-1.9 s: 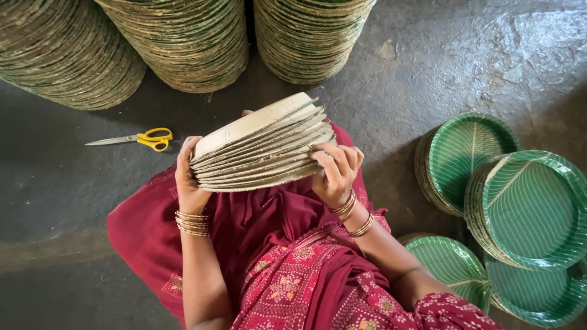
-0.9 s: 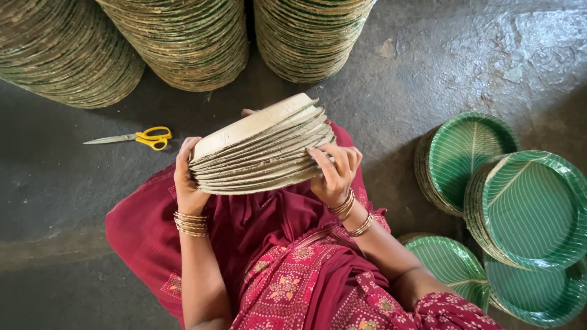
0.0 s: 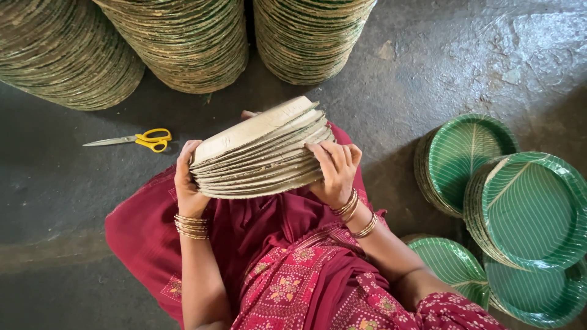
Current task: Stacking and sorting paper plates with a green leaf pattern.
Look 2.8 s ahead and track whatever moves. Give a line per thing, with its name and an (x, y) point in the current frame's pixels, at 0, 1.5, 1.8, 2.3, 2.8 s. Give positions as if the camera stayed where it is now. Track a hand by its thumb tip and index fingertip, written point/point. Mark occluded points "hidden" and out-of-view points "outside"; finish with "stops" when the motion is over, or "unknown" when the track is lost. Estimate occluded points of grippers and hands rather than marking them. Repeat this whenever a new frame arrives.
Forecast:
stack of green leaf-pattern paper plates: (260, 154) (259, 156) (260, 158) (263, 170) (273, 170)
thin bunch of green paper plates: hidden hidden hidden (262, 122) (296, 31)
left hand: (225, 175)/(199, 144) (226, 177)/(199, 145) (227, 185)/(198, 145) (213, 158)/(207, 124) (209, 27)/(205, 5)
right hand: (308, 166)/(311, 144) (303, 174)/(303, 139) (303, 174)/(305, 139) (308, 177)/(310, 141) (316, 183)/(311, 147)

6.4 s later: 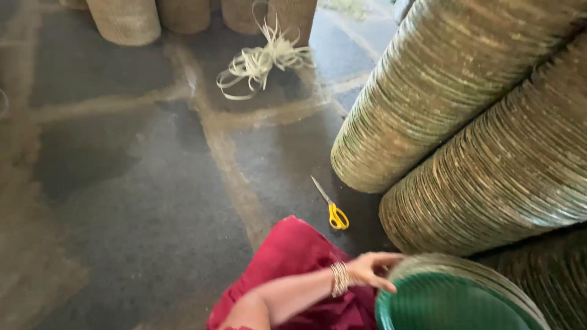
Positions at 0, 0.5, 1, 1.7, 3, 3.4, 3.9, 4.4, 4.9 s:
stack of green leaf-pattern paper plates: (459, 301) outside outside outside outside outside stops
thin bunch of green paper plates: hidden hidden hidden hidden hidden outside outside (439, 275) (436, 285)
left hand: (393, 293)/(406, 257) (381, 304)/(393, 290) (366, 312)/(367, 292) (345, 305)/(347, 285) (347, 302)/(350, 283) (346, 301)/(349, 282) (417, 328)/(424, 288) (404, 298)/(442, 283) (408, 312)/(428, 295)

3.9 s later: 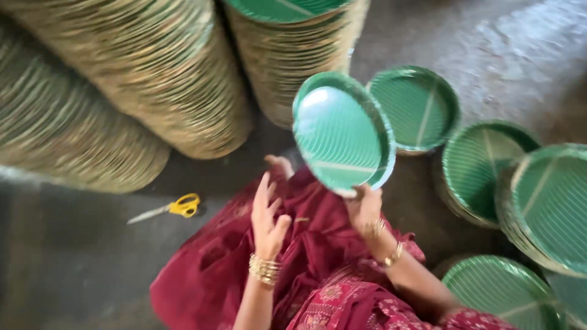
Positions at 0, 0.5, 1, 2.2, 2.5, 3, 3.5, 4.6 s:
stack of green leaf-pattern paper plates: (415, 110) (415, 110) (415, 110) (415, 110) (415, 110) (412, 103) (403, 101) (248, 225)
thin bunch of green paper plates: (343, 134) (252, 171) (258, 182) (268, 232) (279, 223) (269, 227) (270, 218) hidden
left hand: (290, 213)/(266, 179) (261, 216)/(251, 185) (268, 226)/(258, 203) (117, 280)/(86, 289) (226, 244)/(216, 228) (230, 257)/(220, 238) (231, 243)/(219, 229) (215, 255)/(212, 234)
right hand: (357, 184)/(359, 176) (285, 210)/(279, 205) (273, 213)/(273, 192) (332, 235)/(312, 231) (352, 211)/(340, 204) (412, 132)/(411, 138) (427, 160)/(429, 160) (323, 211)/(322, 192)

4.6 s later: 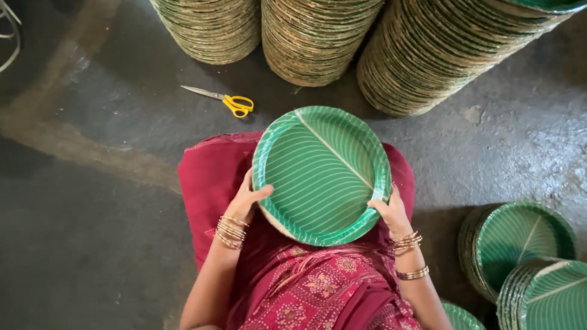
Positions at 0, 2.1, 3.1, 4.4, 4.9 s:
stack of green leaf-pattern paper plates: (321, 176) hidden (154, 156) stops
stack of green leaf-pattern paper plates: (518, 249) (525, 257) (339, 173) (341, 168) (340, 167)
left hand: (264, 185)/(263, 164) (287, 164)/(299, 152) (275, 190)/(273, 166) (320, 219)/(276, 164) (322, 216)/(276, 163)
right hand: (372, 201)/(378, 184) (491, 300)/(490, 303) (343, 221)/(344, 206) (336, 217)/(325, 205) (354, 224)/(343, 211)

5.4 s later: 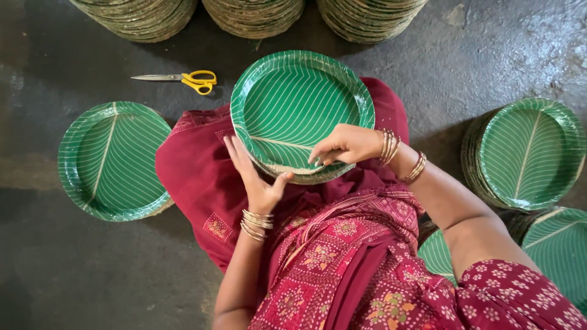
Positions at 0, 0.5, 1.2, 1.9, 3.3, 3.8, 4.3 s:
stack of green leaf-pattern paper plates: (303, 116) (301, 114) (297, 114) (289, 91) hidden hidden hidden
stack of green leaf-pattern paper plates: (526, 155) (526, 155) (526, 155) (526, 155) (526, 155) (542, 176) (556, 146)
thin bunch of green paper plates: hidden hidden (402, 44) (437, 86) stops
left hand: (296, 175)/(235, 138) (323, 180)/(322, 167) (252, 136)/(210, 133) (251, 133)/(254, 135) (132, 143)/(135, 153) unknown
right hand: (328, 161)/(311, 162) (325, 161)/(325, 159) (446, 102)/(474, 92) (422, 83)/(434, 76) (442, 181)/(467, 182) (520, 215)/(511, 215) (511, 185)/(506, 190)

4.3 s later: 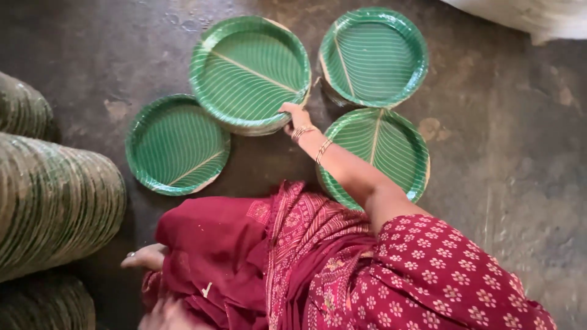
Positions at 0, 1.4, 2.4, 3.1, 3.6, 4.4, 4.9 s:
stack of green leaf-pattern paper plates: (250, 73) (178, 199) (205, 173) (187, 180) (187, 201) (198, 199) (192, 242)
stack of green leaf-pattern paper plates: (373, 59) (324, 44) (372, 138) (370, 95) (275, 98) (201, 179) (198, 221)
stack of green leaf-pattern paper plates: (374, 159) (374, 159) (374, 159) (374, 159) (374, 159) (374, 159) (346, 143)
left hand: outside/(171, 318) (223, 265)/(209, 264) (227, 237)/(214, 229) (215, 242)/(198, 234) (212, 249)/(184, 244) (199, 267)/(197, 249) (197, 273)/(191, 255)
right hand: (282, 106)/(287, 108) (354, 53)/(349, 56) (416, 126)/(405, 111) (429, 88)/(422, 75) (341, 84)/(338, 80) (354, 113)/(369, 88) (389, 131)/(386, 130)

